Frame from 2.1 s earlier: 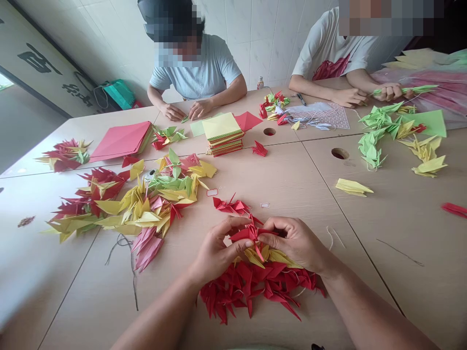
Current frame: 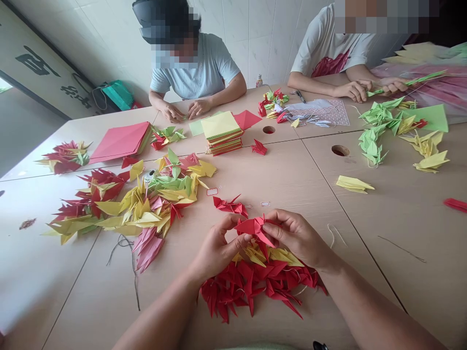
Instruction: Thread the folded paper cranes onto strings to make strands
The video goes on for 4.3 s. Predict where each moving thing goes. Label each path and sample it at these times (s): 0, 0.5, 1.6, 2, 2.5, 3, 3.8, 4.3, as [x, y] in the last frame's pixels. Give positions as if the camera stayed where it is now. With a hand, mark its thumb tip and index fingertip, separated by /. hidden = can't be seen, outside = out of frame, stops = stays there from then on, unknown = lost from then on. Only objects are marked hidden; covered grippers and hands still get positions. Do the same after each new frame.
left hand: [251, 235]/[249, 226] [253, 239]/[250, 221] [231, 224]/[239, 214] [229, 221]/[237, 214] [234, 225]/[244, 217] [229, 223]/[239, 216] [242, 226]/[248, 223] [238, 224]/[244, 227]
right hand: [264, 225]/[263, 234] [268, 219]/[266, 227] [265, 224]/[262, 230] [269, 223]/[261, 225] [269, 223]/[261, 225] [275, 218]/[269, 221] [264, 224]/[262, 223] [275, 217]/[271, 220]

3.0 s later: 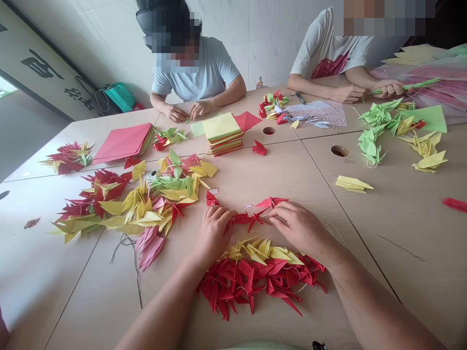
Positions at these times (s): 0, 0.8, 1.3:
left hand: [230, 222]/[239, 215] [242, 225]/[248, 222] [239, 223]/[244, 226]
right hand: [274, 217]/[269, 219] [264, 222]/[262, 222] [275, 216]/[271, 219]

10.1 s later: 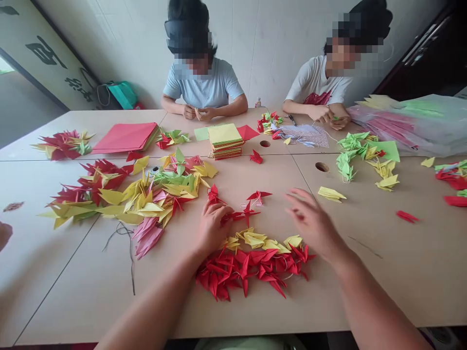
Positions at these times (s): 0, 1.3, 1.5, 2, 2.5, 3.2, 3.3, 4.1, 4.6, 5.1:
strand of red paper cranes: [243, 211] [251, 208] [249, 208] [252, 209] [250, 212] [251, 213] stops
left hand: [229, 218]/[234, 213] [247, 217]/[254, 209] [244, 215]/[251, 208] [245, 216]/[252, 210] [238, 222]/[251, 211] [245, 221]/[254, 216] [245, 221]/[254, 216] [245, 219]/[254, 216] [249, 219]/[259, 215] [242, 222]/[250, 208]
right hand: [286, 207]/[277, 195] [273, 204]/[265, 198] [268, 206]/[267, 203] [265, 213]/[263, 204] [274, 217]/[262, 207] [273, 218]/[263, 213] [272, 219]/[262, 213] [271, 214]/[264, 215] [270, 214]/[264, 215] [269, 217]/[264, 216]

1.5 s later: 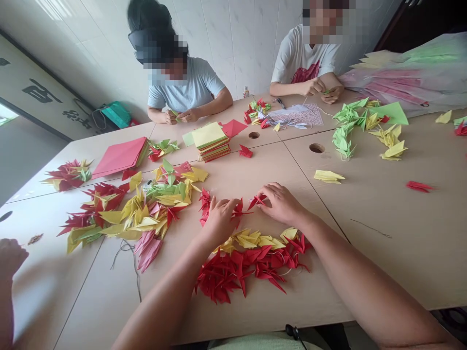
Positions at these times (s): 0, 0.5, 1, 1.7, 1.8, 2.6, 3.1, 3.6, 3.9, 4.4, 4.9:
left hand: [236, 216]/[242, 207] [237, 217]/[243, 209] [229, 225]/[241, 211] [237, 222]/[246, 215] [237, 222]/[246, 216] [236, 220]/[246, 215] [241, 220]/[250, 214] [233, 224]/[240, 208] [230, 225]/[237, 216] [234, 223]/[240, 212] [229, 223]/[234, 215]
right hand: [260, 203]/[258, 199] [254, 211]/[253, 201] [265, 213]/[252, 205] [264, 215]/[254, 210] [264, 216]/[253, 211] [262, 211]/[255, 213] [261, 211]/[255, 213] [260, 214]/[256, 214] [257, 215]/[254, 216] [259, 215]/[251, 216] [262, 211]/[258, 215]

